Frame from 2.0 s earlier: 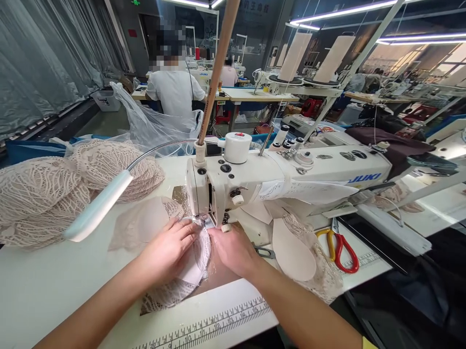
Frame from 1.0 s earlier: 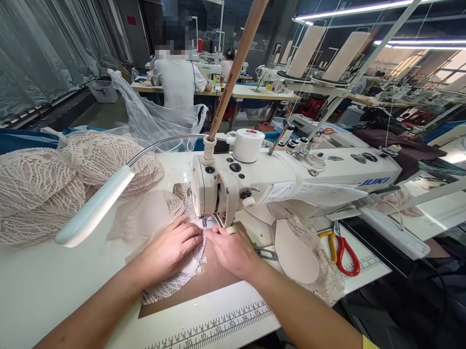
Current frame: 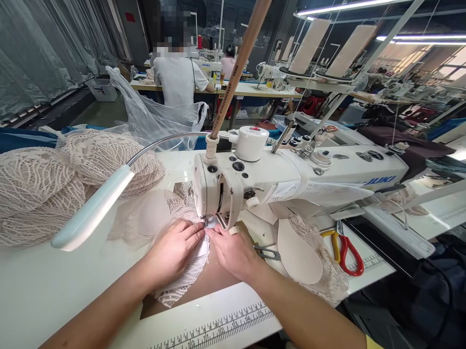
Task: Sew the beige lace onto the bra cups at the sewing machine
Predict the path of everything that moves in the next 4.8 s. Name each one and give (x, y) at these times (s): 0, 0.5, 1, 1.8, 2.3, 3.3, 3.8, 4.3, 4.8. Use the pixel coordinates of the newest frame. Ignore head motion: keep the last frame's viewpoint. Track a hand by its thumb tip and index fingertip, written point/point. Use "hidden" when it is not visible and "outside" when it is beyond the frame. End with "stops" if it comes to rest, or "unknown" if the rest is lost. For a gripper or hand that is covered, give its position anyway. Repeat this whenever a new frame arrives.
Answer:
beige lace bra cup with foam pad: (183, 262) (181, 248) (177, 240) (177, 239) (178, 238) (177, 229) (176, 228) (176, 226) (176, 223)
left hand: (193, 243)/(208, 233) (197, 239)/(208, 231) (193, 237)/(203, 226) (178, 248)/(167, 264) (190, 256)/(192, 260) (194, 250)/(206, 237) (194, 259)/(206, 254) (195, 260)/(207, 254) (197, 243)/(208, 233)
right hand: (217, 238)/(208, 234) (218, 238)/(207, 237) (220, 237)/(206, 233) (215, 255)/(201, 258) (218, 246)/(208, 247) (220, 244)/(206, 242) (219, 258)/(207, 260) (221, 255)/(207, 257) (220, 258)/(210, 258)

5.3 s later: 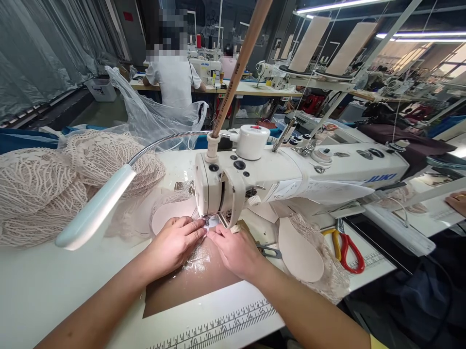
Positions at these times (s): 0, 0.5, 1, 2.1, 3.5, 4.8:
beige lace bra cup with foam pad: (175, 215) (171, 212) (187, 258) (177, 239) (173, 235) (160, 218)
left hand: (198, 239)/(210, 232) (195, 234)/(204, 224) (193, 249)/(192, 251) (196, 270)/(204, 266) (202, 257)/(211, 250) (188, 231)/(199, 219)
right hand: (219, 240)/(208, 236) (218, 238)/(207, 231) (220, 237)/(209, 236) (219, 242)/(207, 237) (215, 261)/(216, 262) (210, 245)/(205, 235)

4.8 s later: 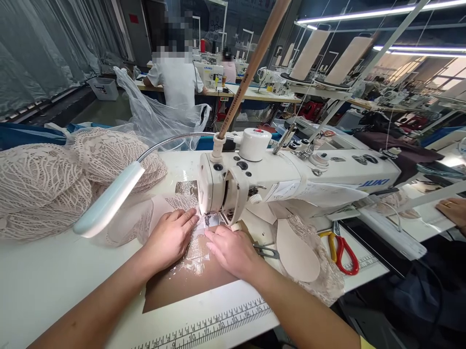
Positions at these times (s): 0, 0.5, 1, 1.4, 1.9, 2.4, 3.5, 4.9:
beige lace bra cup with foam pad: (162, 215) (149, 215) (204, 303) (200, 300) (193, 303) (192, 311) (192, 267) (182, 252)
dark metal thread snips: (266, 251) (266, 251) (250, 245) (251, 243) (223, 260) (213, 264) (224, 239) (212, 249)
left hand: (189, 229)/(199, 218) (186, 227)/(190, 219) (194, 282)/(203, 250) (207, 261)/(207, 248) (201, 260)/(200, 264) (205, 268)/(204, 274) (193, 233)/(198, 229) (195, 234)/(204, 222)
right hand: (210, 244)/(205, 234) (224, 251)/(215, 241) (269, 253)/(252, 243) (255, 250)/(241, 235) (222, 264)/(211, 252) (210, 270)/(198, 261) (218, 240)/(221, 247) (220, 249)/(207, 237)

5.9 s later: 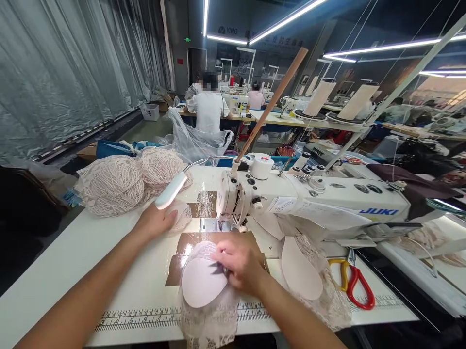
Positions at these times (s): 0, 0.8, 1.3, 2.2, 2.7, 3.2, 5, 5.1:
beige lace bra cup with foam pad: (207, 286) (244, 291) (239, 288) (239, 289) (242, 295) stops
beige lace bra cup with foam pad: (175, 217) (190, 257) (185, 288) (187, 294) (182, 290) stops
dark metal thread snips: (218, 268) (224, 245) (220, 246) (217, 251) (218, 261) (216, 248) (237, 242) (244, 250)
left hand: (178, 214)/(177, 205) (199, 237)/(203, 232) (209, 256)/(202, 257) (211, 256)/(199, 264) (183, 255)/(175, 257) (203, 254)/(199, 254) (187, 221)/(199, 238) (182, 218)/(197, 236)
right hand: (224, 267)/(210, 262) (214, 250)/(216, 253) (209, 252)/(205, 248) (212, 252)/(210, 253) (210, 260)/(213, 267) (207, 253)/(206, 256) (228, 251)/(232, 242) (237, 261)/(240, 250)

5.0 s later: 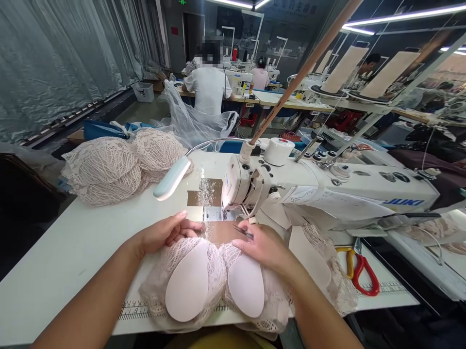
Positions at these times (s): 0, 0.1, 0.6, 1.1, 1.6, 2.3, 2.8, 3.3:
dark metal thread snips: (244, 233) (251, 241) (255, 246) (217, 245) (215, 237) (216, 243) (214, 243) (217, 232)
left hand: (190, 211)/(203, 229) (184, 208)/(201, 227) (181, 219)/(197, 225) (208, 253)/(194, 248) (207, 247)/(204, 251) (208, 248)/(193, 255) (211, 251)/(193, 256) (210, 251)/(205, 256)
right hand: (235, 242)/(238, 233) (244, 252)/(246, 241) (252, 249)/(256, 255) (207, 253)/(210, 252) (212, 240)/(206, 236) (211, 247)/(207, 244) (208, 246)/(207, 246) (216, 238)/(216, 236)

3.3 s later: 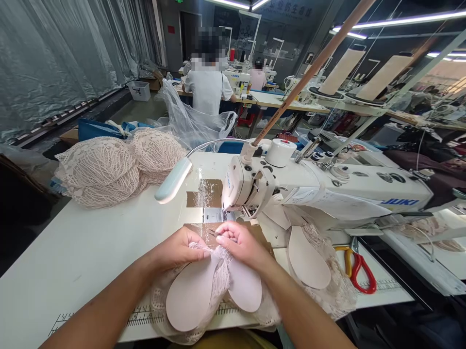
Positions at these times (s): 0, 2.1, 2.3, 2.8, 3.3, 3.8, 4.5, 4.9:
dark metal thread snips: (218, 234) (343, 287) outside (327, 250) (349, 297) outside (281, 268) (305, 298)
beige bra cup with loose lace and mesh: (316, 263) (337, 281) outside outside outside hidden hidden hidden
beige bra cup with loose lace and mesh: hidden (288, 221) (271, 250) (279, 325) (145, 278) outside outside outside
beige lace and mesh piece: hidden hidden (340, 248) (320, 232) (330, 288) outside stops
left hand: (212, 253)/(206, 258) (179, 232)/(174, 215) (263, 288)/(266, 291) outside/(234, 333) (177, 283)/(178, 258) outside/(227, 337) (144, 280)/(148, 234) (208, 344)/(217, 345)
right hand: (218, 240)/(217, 237) (317, 270)/(313, 270) (309, 344)/(310, 342) (312, 246)/(304, 235) (324, 284)/(313, 262) (231, 338)/(212, 309) (277, 262)/(269, 248) outside/(205, 338)

